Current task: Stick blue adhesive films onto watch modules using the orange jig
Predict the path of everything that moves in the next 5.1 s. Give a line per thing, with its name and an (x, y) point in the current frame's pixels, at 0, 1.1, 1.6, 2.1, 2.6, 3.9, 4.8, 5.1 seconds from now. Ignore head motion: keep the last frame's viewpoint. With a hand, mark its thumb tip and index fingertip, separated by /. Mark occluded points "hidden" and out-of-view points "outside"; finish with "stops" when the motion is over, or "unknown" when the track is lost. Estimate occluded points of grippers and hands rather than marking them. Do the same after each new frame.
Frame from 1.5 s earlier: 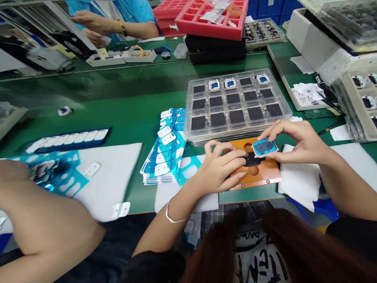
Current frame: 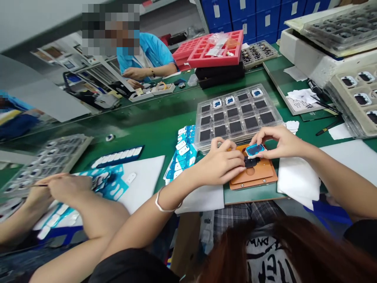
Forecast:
white watch module with blue face: (255, 150) (255, 148) (246, 159) (247, 160) (245, 160) stops
left hand: (244, 168)/(242, 168) (223, 149)/(225, 161) (229, 161)/(234, 157) (230, 158)/(235, 152) (230, 157)/(234, 152) (231, 157)/(235, 153) (212, 155)/(224, 151) (197, 156)/(215, 156)
right hand: (256, 158)/(260, 148) (256, 154)/(261, 147) (248, 165)/(253, 160) (248, 168)/(253, 161) (248, 170)/(248, 153) (247, 166)/(250, 157) (244, 171)/(235, 151) (223, 183)/(209, 157)

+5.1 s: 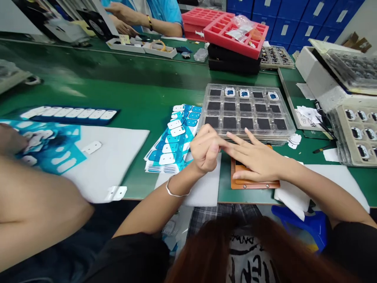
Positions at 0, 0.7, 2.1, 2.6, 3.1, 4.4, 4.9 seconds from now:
white watch module with blue face: (256, 160) (260, 164) (250, 160) (253, 162) (251, 158) (242, 140) (160, 84)
adhesive film with white liner: hidden hidden (249, 160) (251, 164) (306, 124) (293, 142) (291, 146)
left hand: (215, 145)/(228, 151) (233, 152)/(238, 148) (254, 178)/(256, 143) (256, 180)/(260, 148) (251, 179)/(254, 141) (221, 144)/(237, 126) (165, 88)/(160, 90)
right hand: (229, 182)/(216, 149) (255, 174)/(253, 157) (255, 160)/(253, 158) (258, 160)/(261, 165) (307, 123)/(323, 124) (291, 137)/(294, 139) (289, 138)/(292, 144)

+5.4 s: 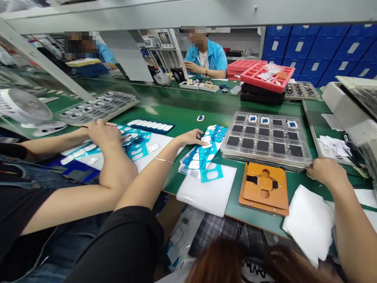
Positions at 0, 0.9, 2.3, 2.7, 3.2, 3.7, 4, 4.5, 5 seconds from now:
white watch module with blue face: (292, 124) (292, 124) (292, 124) (292, 124) (292, 124) (291, 123) (288, 128) (262, 163) (266, 169)
translucent blue backing sheet: (209, 162) (256, 164) (217, 142) stops
adhesive film with white liner: (218, 150) (264, 165) (264, 180) (264, 181) (271, 184) (268, 184) (263, 182) (261, 180) (261, 180)
adhesive film with white liner: (206, 139) (267, 152) (214, 138) (213, 139) stops
left hand: (209, 144)/(203, 134) (264, 149)/(250, 152) (207, 135)/(202, 129) (212, 134)/(204, 126) (262, 193)/(267, 193) (260, 189)/(265, 187) (256, 178)/(262, 178) (262, 174)/(259, 172) (254, 163)/(254, 163)
right hand: (306, 166)/(309, 169) (269, 173)/(274, 161) (264, 178)/(265, 176) (264, 177)/(267, 180) (294, 138)/(292, 139) (292, 127)/(291, 127) (290, 131)/(289, 127) (262, 170)/(266, 157) (267, 177)/(262, 165)

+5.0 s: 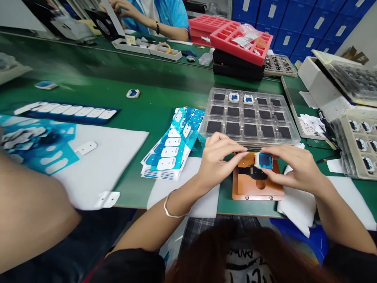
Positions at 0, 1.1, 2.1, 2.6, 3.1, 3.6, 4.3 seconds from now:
white watch module with blue face: (265, 160) (261, 171) (264, 175) (258, 173) (253, 175) (255, 179) (252, 171)
adhesive film with white liner: (258, 173) hidden hidden (256, 168) (252, 172) (253, 177) (312, 134)
left hand: (247, 153)/(247, 153) (238, 146)/(239, 150) (244, 152)/(244, 156) (262, 190)/(258, 157) (262, 197)/(265, 158) (264, 199)/(270, 163) (258, 198)/(261, 153)
right hand: (264, 168)/(258, 155) (251, 188)/(245, 158) (259, 186)/(258, 167) (264, 168)/(254, 166) (263, 168)/(264, 167) (258, 173)/(258, 172) (315, 135)/(323, 135)

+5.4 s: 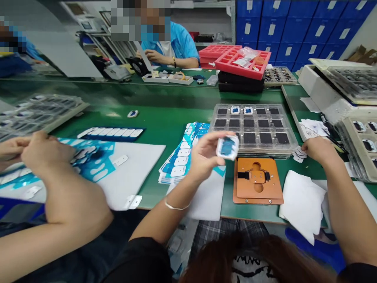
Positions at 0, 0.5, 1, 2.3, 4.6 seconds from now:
white watch module with blue face: (227, 147) (175, 108) hidden (161, 113) (161, 113)
translucent blue backing sheet: (199, 140) (199, 140) (201, 141) (262, 153) hidden
adhesive film with white liner: hidden hidden hidden (264, 158) (256, 176)
left hand: (223, 165)/(226, 135) (178, 104)/(175, 104) (195, 125)/(192, 123) (261, 160)/(252, 158) unknown

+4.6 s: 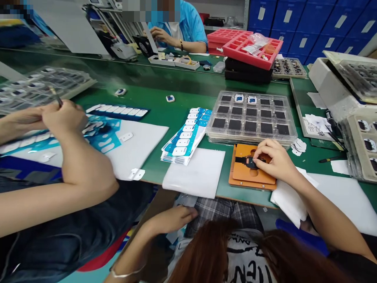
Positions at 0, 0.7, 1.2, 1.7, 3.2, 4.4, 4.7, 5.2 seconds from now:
white watch module with blue face: (252, 100) (252, 100) (251, 102) (246, 144) (251, 157) (250, 156) (245, 158) hidden
right hand: (257, 158)/(255, 160) (268, 125)/(265, 127) (251, 108)/(250, 103) (253, 144)/(247, 143) (250, 167)/(248, 156) (244, 169)/(243, 148) (228, 174)/(227, 138) (225, 171)/(223, 143)

